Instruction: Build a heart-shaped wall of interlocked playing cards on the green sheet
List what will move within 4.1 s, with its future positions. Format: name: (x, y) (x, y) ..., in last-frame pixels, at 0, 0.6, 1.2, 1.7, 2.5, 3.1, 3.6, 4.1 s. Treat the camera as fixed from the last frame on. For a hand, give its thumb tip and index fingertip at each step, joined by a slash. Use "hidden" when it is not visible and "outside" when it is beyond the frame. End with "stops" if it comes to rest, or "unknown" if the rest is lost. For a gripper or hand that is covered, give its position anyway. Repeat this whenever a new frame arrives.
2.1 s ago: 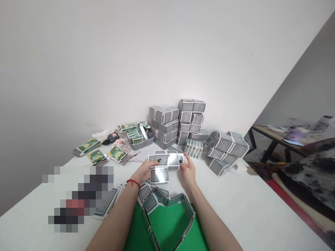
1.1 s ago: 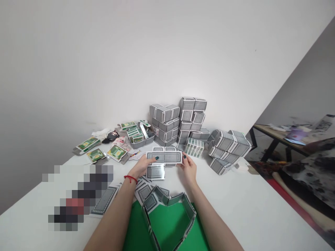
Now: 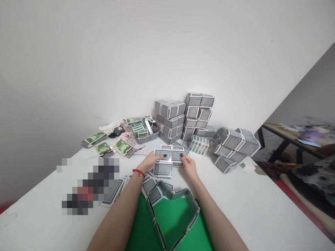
flat panel of interlocked playing cards: (168, 158) (171, 157) (184, 151) (188, 145) (183, 147) (211, 146) (229, 174) (198, 169)
heart-shaped wall of playing cards: (173, 213) (173, 213) (173, 211) (168, 183) (172, 188) (171, 188) (168, 176) (163, 173)
left hand: (167, 158)/(168, 155) (163, 149)/(164, 150) (160, 194)/(175, 190) (159, 167)/(167, 163) (173, 133)/(167, 127) (176, 177)/(190, 163) (173, 161)/(176, 159) (154, 168)/(151, 169)
right hand: (181, 155)/(179, 159) (184, 159)/(185, 156) (196, 157)/(197, 155) (204, 148)/(203, 146) (210, 145)/(206, 146) (228, 159)/(227, 152) (248, 186)/(246, 180) (212, 175)/(212, 172)

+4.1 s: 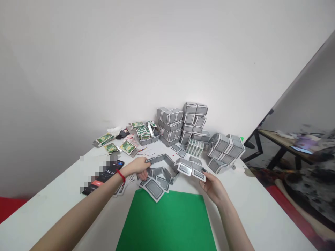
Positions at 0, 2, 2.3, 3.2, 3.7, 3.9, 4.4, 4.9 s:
flat panel of interlocked playing cards: (191, 168) (188, 157) (185, 156) (186, 157) (188, 154) (184, 149) (175, 154) (174, 155)
heart-shaped wall of playing cards: (162, 170) (166, 168) stops
loose gray-backed playing card: (153, 189) (146, 197) stops
left hand: (154, 165)/(152, 167) (155, 150)/(161, 149) (168, 154)/(171, 152) (168, 175)/(169, 167) (167, 162)/(170, 160) (162, 148)/(163, 147) (165, 157)/(164, 143) (166, 166)/(168, 152)
right hand: (203, 173)/(203, 171) (190, 164)/(192, 163) (188, 163)/(190, 163) (187, 164)/(188, 166) (192, 161)/(194, 162) (191, 156)/(192, 154) (183, 163)/(193, 149) (185, 160)/(192, 146)

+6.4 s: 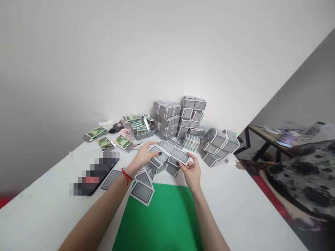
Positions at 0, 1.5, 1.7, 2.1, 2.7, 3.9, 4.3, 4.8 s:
right hand: (180, 162)/(188, 154) (180, 169)/(185, 162) (180, 168)/(184, 162) (180, 168)/(185, 162) (181, 169)/(185, 163) (183, 167)/(190, 159) (178, 162)/(178, 156) (170, 164)/(174, 153)

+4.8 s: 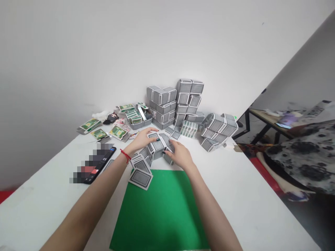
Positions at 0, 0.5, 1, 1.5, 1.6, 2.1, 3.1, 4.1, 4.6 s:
left hand: (158, 139)/(158, 132) (158, 140)/(160, 135) (157, 143)/(162, 141) (156, 153)/(163, 148) (157, 156)/(163, 148) stops
right hand: (166, 151)/(170, 141) (165, 159)/(169, 143) (166, 159)/(168, 143) (167, 160)/(167, 143) (167, 159)/(168, 143) (169, 163)/(177, 141) (171, 170)/(172, 161) (172, 167)/(172, 157) (172, 164)/(171, 156)

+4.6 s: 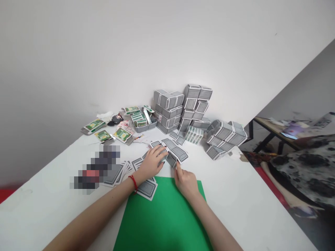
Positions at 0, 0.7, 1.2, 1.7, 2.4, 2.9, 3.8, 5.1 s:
heart-shaped wall of playing cards: (168, 161) (167, 161) (168, 161) (167, 161) (167, 160) (167, 160) (166, 160) (171, 167)
left hand: (162, 162)/(169, 155) (171, 169)/(169, 155) (170, 167)/(169, 155) (170, 167)/(169, 156) (170, 166)/(170, 164) (170, 166)/(171, 165) (163, 161)/(167, 154) (165, 172)/(170, 161)
right hand: (177, 171)/(177, 163) (177, 171)/(173, 163) (180, 163)/(177, 157) (174, 162)/(171, 156) (176, 163)/(172, 155) (176, 165)/(171, 158) (172, 166)/(168, 164) (173, 170)/(186, 152)

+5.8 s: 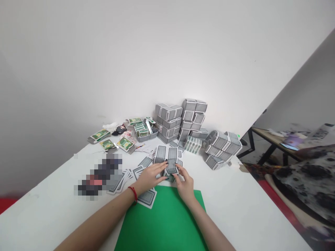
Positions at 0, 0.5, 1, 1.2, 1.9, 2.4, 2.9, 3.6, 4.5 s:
left hand: (166, 178)/(169, 166) (165, 179)/(167, 172) stops
right hand: (175, 174)/(175, 166) (176, 173)/(174, 166) (177, 172)/(173, 166) (177, 171)/(173, 166) (177, 170)/(171, 165) (177, 170)/(170, 165) (177, 168)/(172, 165) (176, 167)/(172, 164) (176, 165)/(172, 163)

